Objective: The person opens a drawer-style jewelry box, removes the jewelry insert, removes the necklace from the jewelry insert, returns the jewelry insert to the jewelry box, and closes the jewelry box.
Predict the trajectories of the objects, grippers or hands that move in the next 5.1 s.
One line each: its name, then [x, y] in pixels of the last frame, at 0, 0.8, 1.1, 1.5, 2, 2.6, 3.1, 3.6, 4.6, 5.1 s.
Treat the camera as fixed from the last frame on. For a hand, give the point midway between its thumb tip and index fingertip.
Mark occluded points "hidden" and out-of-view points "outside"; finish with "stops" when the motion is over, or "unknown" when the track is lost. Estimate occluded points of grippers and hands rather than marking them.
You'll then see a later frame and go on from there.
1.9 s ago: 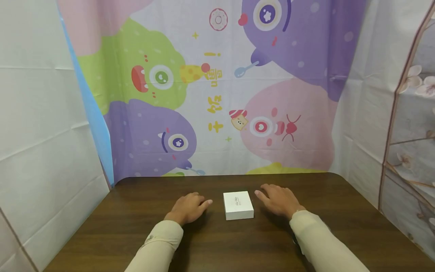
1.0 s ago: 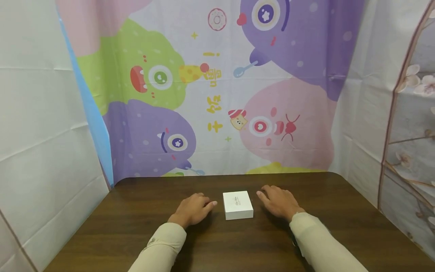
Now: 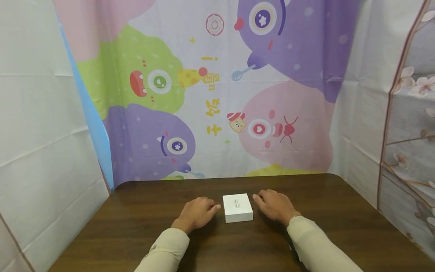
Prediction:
left hand: [215, 204] [218, 204] [219, 205] [221, 205] [221, 204] [221, 203] [225, 200] stops

